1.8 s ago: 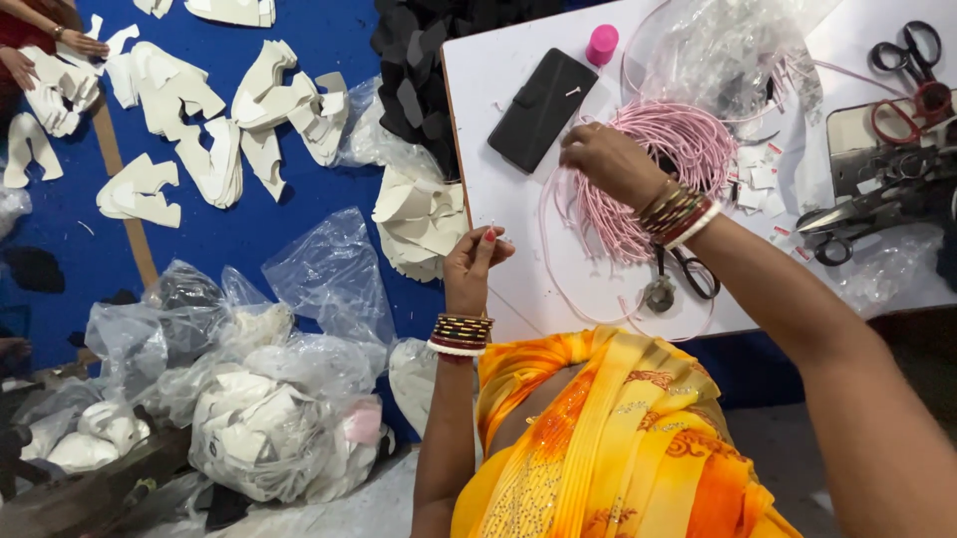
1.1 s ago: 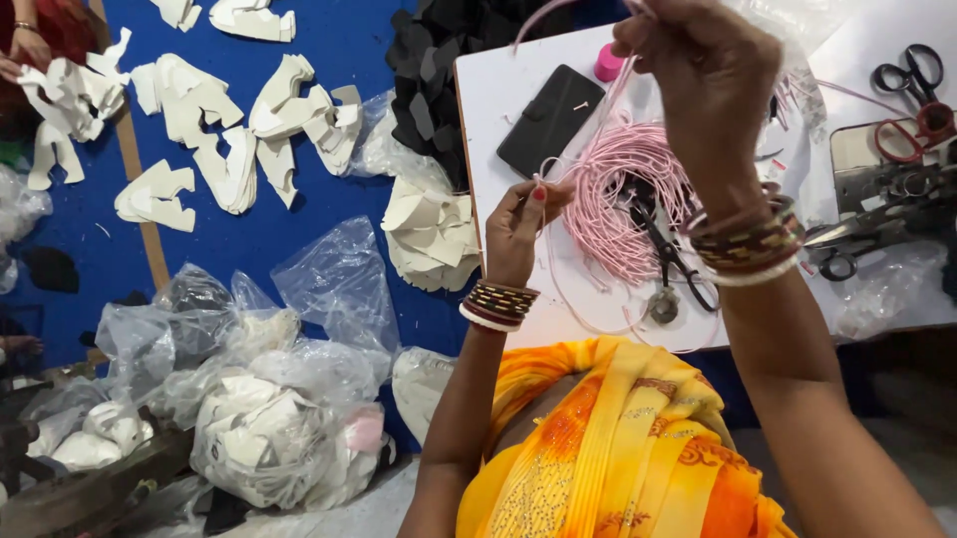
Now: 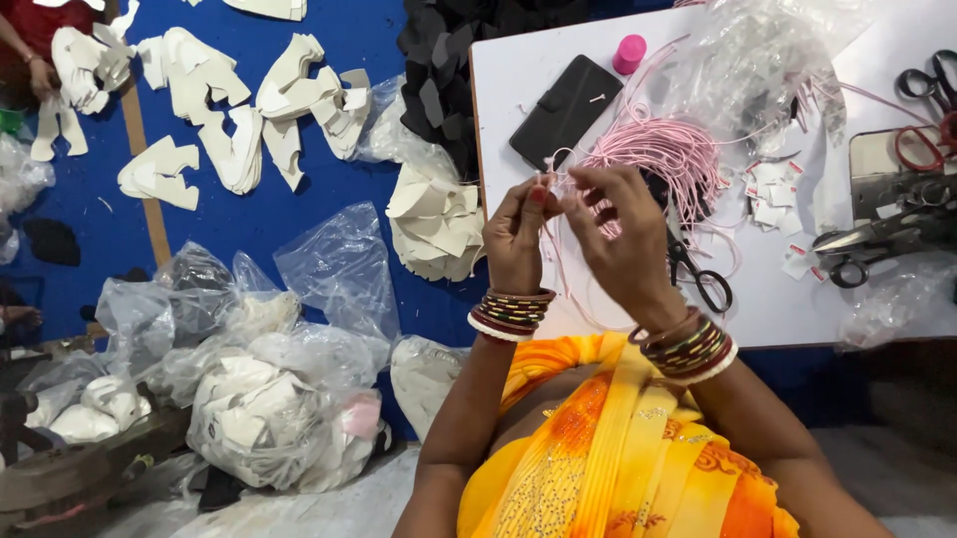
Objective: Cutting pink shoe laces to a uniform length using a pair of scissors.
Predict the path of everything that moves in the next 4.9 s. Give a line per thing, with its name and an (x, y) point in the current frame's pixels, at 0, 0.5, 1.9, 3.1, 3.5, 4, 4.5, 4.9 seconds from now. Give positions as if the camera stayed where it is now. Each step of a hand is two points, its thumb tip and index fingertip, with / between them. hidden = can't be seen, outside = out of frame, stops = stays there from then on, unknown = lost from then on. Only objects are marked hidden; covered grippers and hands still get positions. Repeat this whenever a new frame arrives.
large black scissors with a cloth-wrapped handle: (677, 254) (677, 254) (677, 254) (689, 277) (644, 276) (639, 268) (678, 232) (704, 153)
first small bunch of pink shoe laces: (556, 202) (562, 203) (587, 204) (562, 195) (567, 206) (576, 211) (585, 214) (603, 217)
left hand: (533, 194)/(544, 178) (551, 197)/(557, 182) (579, 203)/(580, 190) (553, 186)/(559, 177) (566, 197)/(575, 190) (576, 210)/(583, 197) (582, 213)/(589, 202) (596, 220)/(603, 208)
right hand: (567, 199)/(575, 178) (575, 198)/(583, 170) (600, 194)/(595, 187) (684, 330)/(680, 290) (621, 339)/(635, 281) (621, 319)/(639, 269) (631, 293)/(651, 252) (622, 221)/(657, 181)

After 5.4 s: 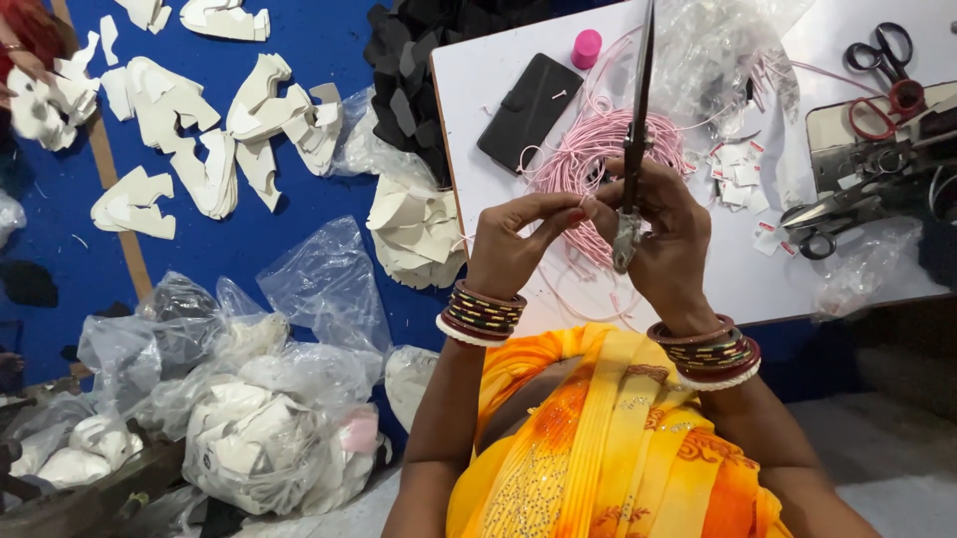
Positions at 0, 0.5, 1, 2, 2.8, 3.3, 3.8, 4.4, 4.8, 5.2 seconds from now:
large black scissors with a cloth-wrapped handle: (636, 145) (644, 85) (590, 84) hidden (614, 216) stops
first small bunch of pink shoe laces: (580, 209) (575, 147) (549, 108) (528, 124) (480, 120) (440, 127) (396, 136) (382, 153) (373, 153) (369, 164)
left hand: (574, 216)/(580, 198) (577, 156)/(577, 137) (548, 99)/(548, 80) (527, 69)/(530, 48) outside outside outside (205, 29)/(201, 14) (213, 41)/(208, 26) (216, 70)/(212, 59)
right hand: (591, 211)/(616, 166) (580, 172)/(607, 121) (543, 162)/(562, 117) (585, 189)/(595, 159) (529, 208)/(514, 235) (525, 244)/(512, 257) (530, 260)/(525, 282) (528, 266)/(528, 283) (535, 275)/(523, 281) (539, 276)/(532, 276)

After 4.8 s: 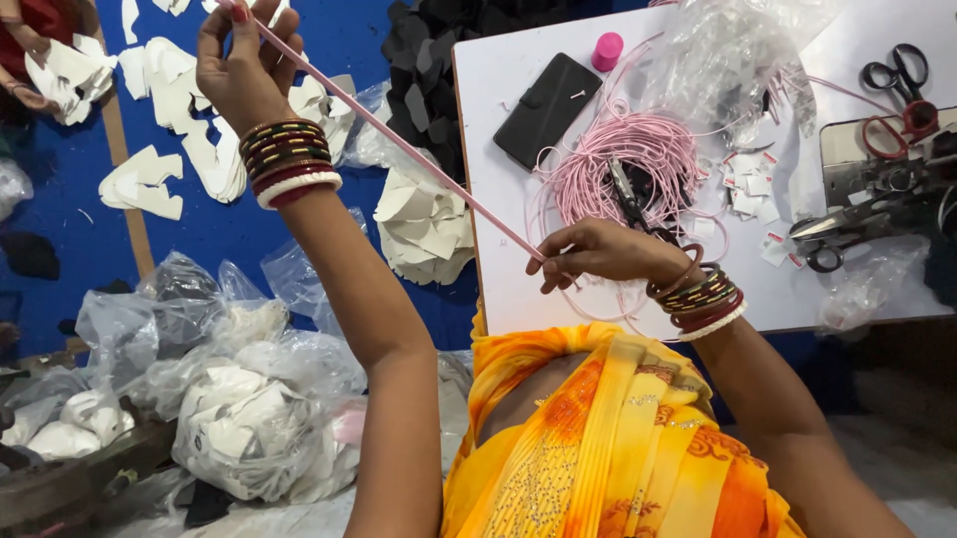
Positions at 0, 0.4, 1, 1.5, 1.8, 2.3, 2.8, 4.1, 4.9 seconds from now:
large black scissors with a cloth-wrapped handle: (637, 214) (637, 214) (637, 214) (637, 214) (637, 214) (640, 211) (641, 222) (594, 257) (616, 240)
first small bunch of pink shoe laces: (392, 136) (387, 148) (393, 184) (520, 245) (527, 239) (543, 200) (544, 195) (543, 195) (555, 202)
left hand: (238, 13)/outside (238, 43)/(235, 32) (242, 125)/(245, 109) (528, 219)/(529, 200) (575, 232)/(586, 217) (548, 203)/(551, 195) (545, 195)/(549, 189) (541, 193)/(545, 187) (556, 200)/(559, 193)
right hand: (546, 268)/(533, 274) (550, 269)/(542, 269) (560, 259)/(547, 250) (567, 244)/(567, 229) (590, 221)/(596, 203) (626, 253)/(641, 234) (641, 251)/(657, 219) (586, 304)/(587, 283) (593, 285)/(603, 273)

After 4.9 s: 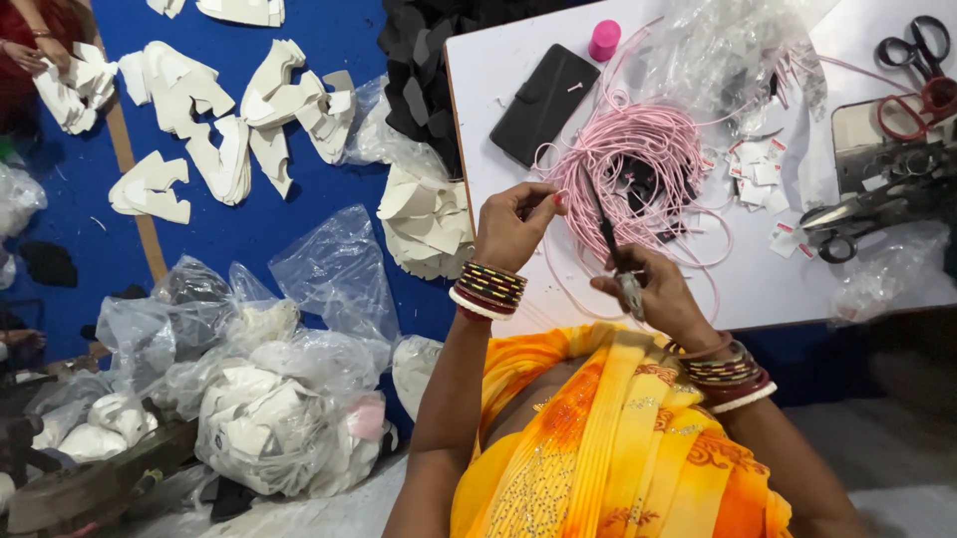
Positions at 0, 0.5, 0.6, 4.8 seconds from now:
large black scissors with a cloth-wrapped handle: (612, 244) (640, 205) hidden (643, 228)
first small bunch of pink shoe laces: (553, 202) (570, 205) (580, 209) hidden
left hand: (554, 200)/(557, 192) (568, 201)/(576, 193) (571, 204)/(579, 195) (500, 216)/(503, 211)
right hand: (595, 284)/(606, 271) (623, 247)/(637, 227) (610, 229)/(621, 207) unknown

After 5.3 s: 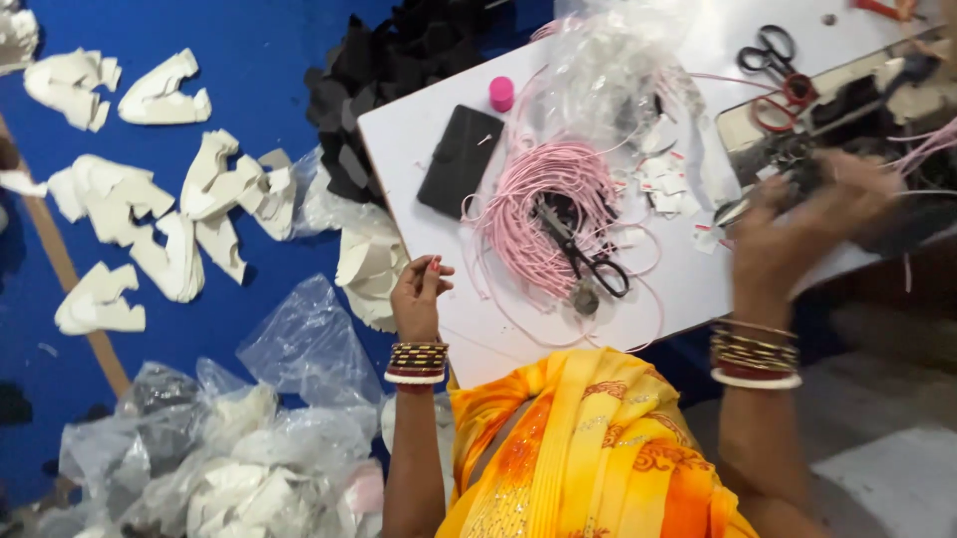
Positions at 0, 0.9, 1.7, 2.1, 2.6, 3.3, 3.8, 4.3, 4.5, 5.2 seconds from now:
second small bunch of pink shoe laces: hidden (495, 220) (468, 257) (446, 294) (411, 244) (450, 264) (456, 257) (458, 253) stops
left hand: (433, 265)/(438, 258) (442, 267)/(446, 260) (450, 245)/(459, 235) (386, 237)/(390, 232) (401, 251)/(406, 245) (437, 252)/(439, 237) (450, 246)/(457, 234) (447, 243)/(456, 228) stops
right hand: (765, 197)/(795, 171) (499, 242)/(511, 236) (485, 289)/(480, 282) (482, 323)/(486, 315) (492, 305)/(484, 291) (461, 248)/(461, 237) (460, 259)/(459, 247) (458, 265)/(455, 245) (458, 266)/(457, 249) (505, 266)/(500, 244)

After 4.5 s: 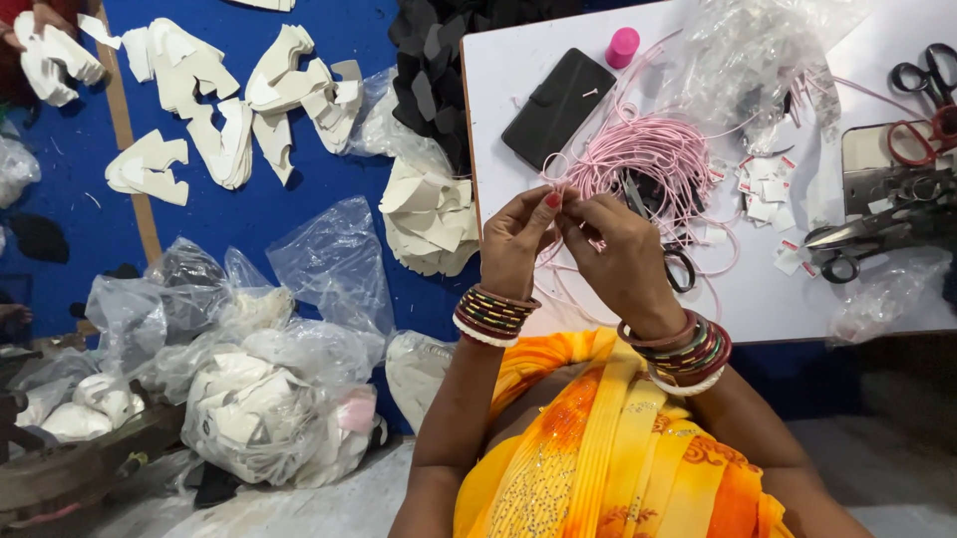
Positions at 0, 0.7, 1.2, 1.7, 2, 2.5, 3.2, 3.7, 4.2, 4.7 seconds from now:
large black scissors with a cloth-wrapped handle: (662, 247) (662, 247) (651, 239) (665, 285) (622, 276) (619, 279) (660, 236) hidden hidden hidden
second small bunch of pink shoe laces: (559, 212) (558, 209) (558, 205) (560, 210) (565, 217) (562, 220) (539, 179) (543, 143) (532, 150) (541, 153)
left hand: (550, 201)/(560, 188) (555, 201)/(561, 185) (554, 199)/(556, 185) (554, 206)/(557, 190) (561, 220)/(564, 201) (559, 225)/(563, 206) (536, 157)/(545, 137) (543, 117)/(556, 97) (500, 102)/(511, 80) (515, 114)/(530, 87)
right hand: (562, 225)/(565, 207) (599, 239)/(602, 215) (652, 287)/(670, 250) (645, 309)/(652, 277) (618, 321)/(630, 271) (617, 321)/(628, 286) (668, 272)/(682, 233) (546, 152)/(533, 139) (540, 176)/(522, 186) (549, 181)/(531, 195)

